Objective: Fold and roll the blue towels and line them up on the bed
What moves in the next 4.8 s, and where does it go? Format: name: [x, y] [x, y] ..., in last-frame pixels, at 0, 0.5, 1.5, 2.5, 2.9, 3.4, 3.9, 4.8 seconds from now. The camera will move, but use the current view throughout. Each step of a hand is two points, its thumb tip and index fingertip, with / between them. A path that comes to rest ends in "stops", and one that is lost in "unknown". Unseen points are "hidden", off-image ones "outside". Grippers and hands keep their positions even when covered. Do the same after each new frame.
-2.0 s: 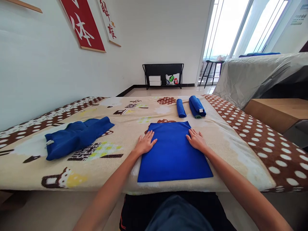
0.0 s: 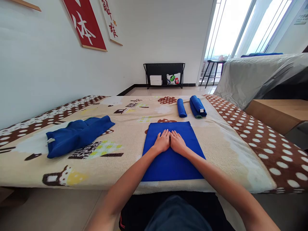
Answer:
left hand: [172, 141]/[172, 134] [170, 176]/[174, 161] [139, 175]/[141, 171] [148, 171]/[149, 169] [153, 180]/[158, 171] [170, 186]/[176, 172] [141, 181]/[148, 171] [135, 174]/[139, 174]
right hand: [169, 141]/[168, 134] [184, 175]/[175, 163] [211, 170]/[210, 170] [197, 167]/[197, 162] [188, 180]/[182, 168] [178, 186]/[171, 172] [206, 177]/[199, 167] [213, 170]/[209, 170]

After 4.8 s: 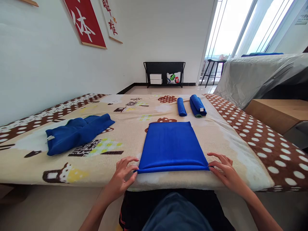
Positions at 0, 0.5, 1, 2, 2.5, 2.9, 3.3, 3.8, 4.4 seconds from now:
left hand: [134, 172]/[139, 172] [148, 171]/[154, 165] [145, 174]/[150, 164] [160, 167]/[162, 155] [142, 169]/[145, 165] [142, 167]/[142, 169] [167, 168]/[173, 160] [142, 164]/[148, 156] [139, 164]/[144, 161]
right hand: [212, 168]/[208, 168] [197, 170]/[190, 164] [202, 173]/[198, 163] [187, 165]/[185, 154] [205, 168]/[204, 163] [205, 164]/[206, 166] [179, 170]/[172, 160] [202, 163]/[199, 156] [205, 161]/[200, 157]

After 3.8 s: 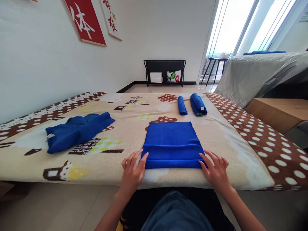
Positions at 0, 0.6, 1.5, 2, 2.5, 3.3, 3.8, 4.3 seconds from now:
left hand: [142, 163]/[148, 155] [139, 162]/[144, 160] [162, 157]/[165, 149] [156, 154]/[157, 147] [153, 151]/[153, 144] [163, 148]/[164, 143] [155, 144]/[154, 137] [156, 140]/[156, 134]
right hand: [203, 162]/[199, 155] [205, 160]/[200, 156] [184, 157]/[181, 150] [190, 153]/[188, 145] [193, 149]/[192, 142] [185, 146]/[184, 140] [187, 142]/[188, 136] [188, 139]/[189, 133]

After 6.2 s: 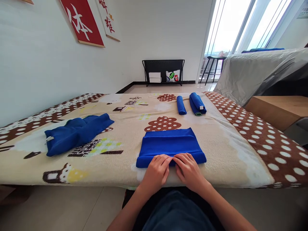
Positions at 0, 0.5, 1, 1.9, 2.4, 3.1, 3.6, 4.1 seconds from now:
left hand: [166, 164]/[171, 155] [162, 157]/[166, 150] [158, 150]/[159, 144] [151, 131]/[148, 130] [151, 131]/[149, 129] [149, 130]/[147, 129] [155, 130]/[156, 125] [148, 136]/[151, 130]
right hand: [178, 164]/[173, 158] [183, 156]/[178, 151] [186, 148]/[184, 142] [188, 129]/[190, 127] [190, 127]/[192, 126] [189, 128]/[191, 127] [185, 128]/[183, 125] [190, 136]/[188, 130]

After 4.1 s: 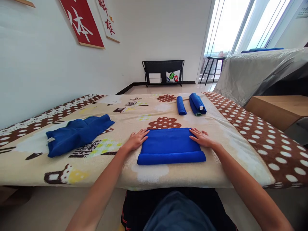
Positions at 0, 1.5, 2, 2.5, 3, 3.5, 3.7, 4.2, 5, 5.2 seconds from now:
left hand: [148, 136]/[150, 131] [157, 160]/[158, 148] [160, 156]/[162, 150] [167, 151]/[170, 144] [168, 147]/[171, 141] [150, 144]/[152, 137] [149, 163]/[154, 153] [149, 152]/[153, 152] [144, 162]/[151, 150] [144, 158]/[151, 148]
right hand: [190, 136]/[188, 130] [187, 160]/[187, 148] [181, 156]/[180, 151] [175, 149]/[174, 145] [174, 147]/[171, 143] [194, 143]/[191, 137] [198, 160]/[190, 153] [195, 149]/[190, 149] [197, 154]/[189, 145] [196, 151]/[188, 144]

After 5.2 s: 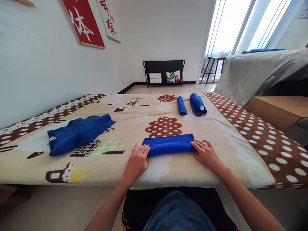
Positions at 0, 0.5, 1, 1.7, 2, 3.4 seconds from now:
blue towel: [170, 146] [172, 151] [170, 148] [170, 146] [169, 142] [178, 111]
left hand: [145, 158]/[153, 148] [154, 155]/[160, 147] [153, 156]/[153, 146] [150, 152]/[150, 144] [150, 147]/[149, 143] [171, 149]/[171, 130]
right hand: [197, 151]/[189, 144] [192, 153]/[184, 145] [191, 152]/[187, 141] [191, 149]/[187, 141] [190, 145]/[187, 140] [175, 80]/[184, 83]

